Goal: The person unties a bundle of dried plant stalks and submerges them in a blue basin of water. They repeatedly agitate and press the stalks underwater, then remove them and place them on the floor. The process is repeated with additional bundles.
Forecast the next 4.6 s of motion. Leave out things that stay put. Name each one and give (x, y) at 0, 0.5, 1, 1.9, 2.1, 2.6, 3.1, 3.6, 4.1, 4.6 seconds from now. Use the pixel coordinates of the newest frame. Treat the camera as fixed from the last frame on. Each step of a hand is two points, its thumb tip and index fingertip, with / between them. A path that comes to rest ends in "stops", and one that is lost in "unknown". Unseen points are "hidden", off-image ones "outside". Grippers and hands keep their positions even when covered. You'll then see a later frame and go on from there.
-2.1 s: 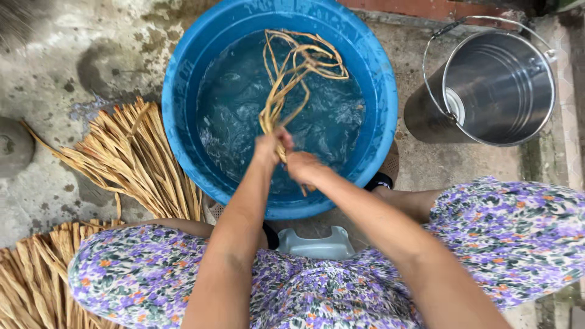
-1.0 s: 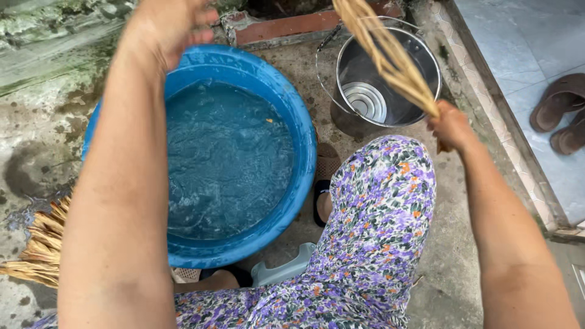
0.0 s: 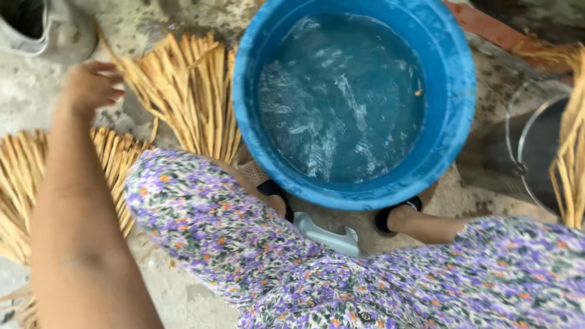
bunch of dried plant stalks: hidden hidden hidden outside (204, 18) (300, 95) (292, 86) (309, 84) (325, 65) (317, 66)
left hand: (124, 73)/(121, 67) (216, 135)/(190, 135) (191, 137)/(188, 132) outside (285, 33)/(289, 20) (295, 119)/(284, 113) (325, 151)/(320, 148) (328, 147)/(320, 142) (341, 127)/(347, 135) (338, 156)/(331, 157)
right hand: (540, 167)/(556, 139) (522, 138)/(521, 113) (519, 133)/(517, 110) (504, 129)/(503, 107) (510, 137)/(505, 115) (425, 134)/(426, 101) (331, 152)/(339, 146) (340, 133)/(339, 139) (341, 110)/(329, 116) (334, 110)/(330, 116)

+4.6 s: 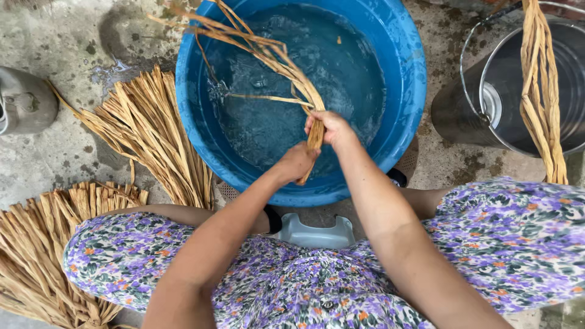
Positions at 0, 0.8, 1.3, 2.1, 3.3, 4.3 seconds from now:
bunch of dried plant stalks: (274, 62) (312, 77) (252, 87) (267, 94) (303, 46) (305, 57)
left hand: (320, 148)/(314, 150) (274, 141)/(272, 153) (165, 143)/(169, 145) (188, 149)/(199, 136) (283, 129)/(281, 131) (295, 160)/(289, 163)
right hand: (304, 101)/(302, 108) (267, 101)/(266, 103) (372, 69)/(348, 82) (381, 73)/(351, 79) (269, 87)/(267, 88) (293, 96)/(291, 98)

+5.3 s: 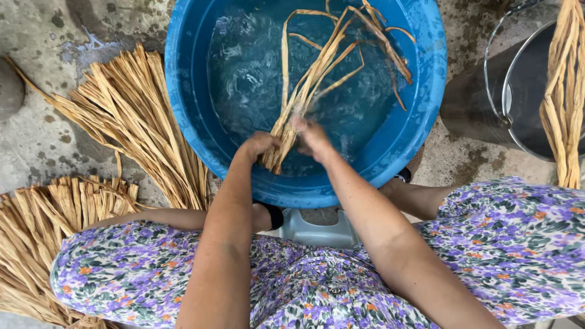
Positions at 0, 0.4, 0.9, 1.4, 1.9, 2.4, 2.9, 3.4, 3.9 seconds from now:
bunch of dried plant stalks: (318, 71) (312, 70) (313, 59) (332, 75) (287, 41) (334, 117) (297, 41) (302, 33) (292, 28)
left hand: (285, 137)/(283, 138) (291, 148)/(286, 145) (301, 139)/(300, 128) (322, 162)/(308, 170) (249, 128)/(249, 135) (278, 162)/(277, 163) (261, 125)/(252, 118) (293, 111)/(301, 120) (294, 107)/(293, 117)
right hand: (297, 112)/(296, 118) (285, 129)/(285, 129) (290, 115)/(287, 115) (323, 88)/(322, 93) (276, 80)/(270, 81) (382, 58)/(373, 66) (278, 123)/(276, 120) (276, 131)/(283, 104) (311, 128)/(307, 128)

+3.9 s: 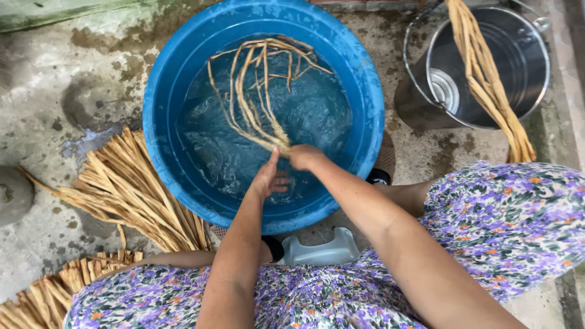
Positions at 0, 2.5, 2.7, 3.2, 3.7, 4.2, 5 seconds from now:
bunch of dried plant stalks: (254, 82) hidden hidden hidden hidden (466, 58) (466, 58)
bunch of dried plant stalks: hidden hidden hidden hidden (106, 226) (3, 253) (224, 106)
left hand: (273, 147)/(276, 155) (130, 224)/(126, 224) (170, 214)/(145, 219) (160, 219)/(150, 222) (123, 232)/(131, 227) (2, 223)/outside (192, 108)/(181, 69)
right hand: (294, 161)/(291, 162) (418, 41)/(411, 15) (412, 58)/(402, 34) (404, 57)/(392, 35) (392, 46)/(379, 25) (393, 55)/(384, 32) (414, 85)/(406, 63)

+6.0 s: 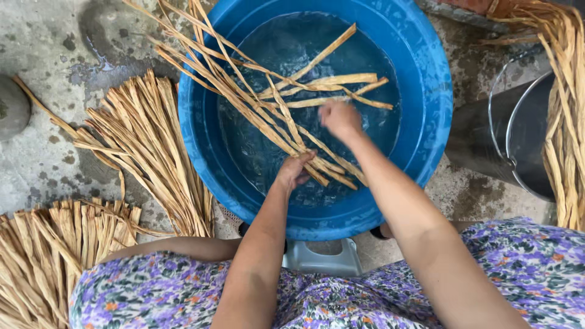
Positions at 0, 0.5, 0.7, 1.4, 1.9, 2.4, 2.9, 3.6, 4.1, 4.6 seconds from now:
bunch of dried plant stalks: (263, 99) (262, 100) (264, 96) (261, 85) (272, 93) (274, 89) (282, 79) (280, 110) (288, 108) (318, 134)
left hand: (315, 152)/(316, 154) (309, 147)/(313, 152) (312, 140)/(325, 144) (284, 129)/(303, 126) (304, 128)/(318, 134) (289, 138)/(307, 135) (322, 149)/(310, 148) (271, 128)/(293, 117) (285, 118)/(308, 120) (336, 183)/(332, 176)
right hand: (322, 110)/(317, 115) (327, 108)/(334, 114) (316, 130)/(313, 150) (288, 141)/(297, 129) (307, 133)/(307, 134) (283, 150)/(290, 136) (334, 117)/(337, 118) (268, 144)/(289, 120) (292, 133)/(293, 120) (303, 135)/(315, 121)

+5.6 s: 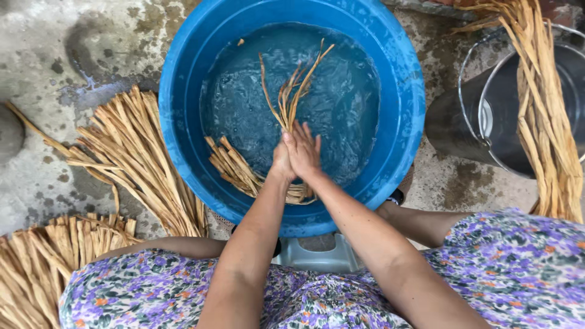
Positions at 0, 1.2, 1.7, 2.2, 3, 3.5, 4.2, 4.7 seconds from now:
bunch of dried plant stalks: (291, 151) (271, 81) (273, 90) (269, 97) (265, 96) (262, 100) (269, 91) (262, 67)
left hand: (287, 125)/(307, 124) outside/(253, 12) (289, 144)/(283, 145) (301, 151)/(301, 149) (306, 150)/(306, 151) (305, 150)/(303, 147) (298, 150)/(300, 149) (311, 151)/(311, 158)
right hand: (284, 130)/(289, 117) (408, 21)/(366, 22) (293, 141)/(300, 132) (308, 148)/(312, 144) (299, 154)/(298, 151) (298, 155)/(302, 158) (312, 147)/(308, 142) (277, 139)/(283, 135)

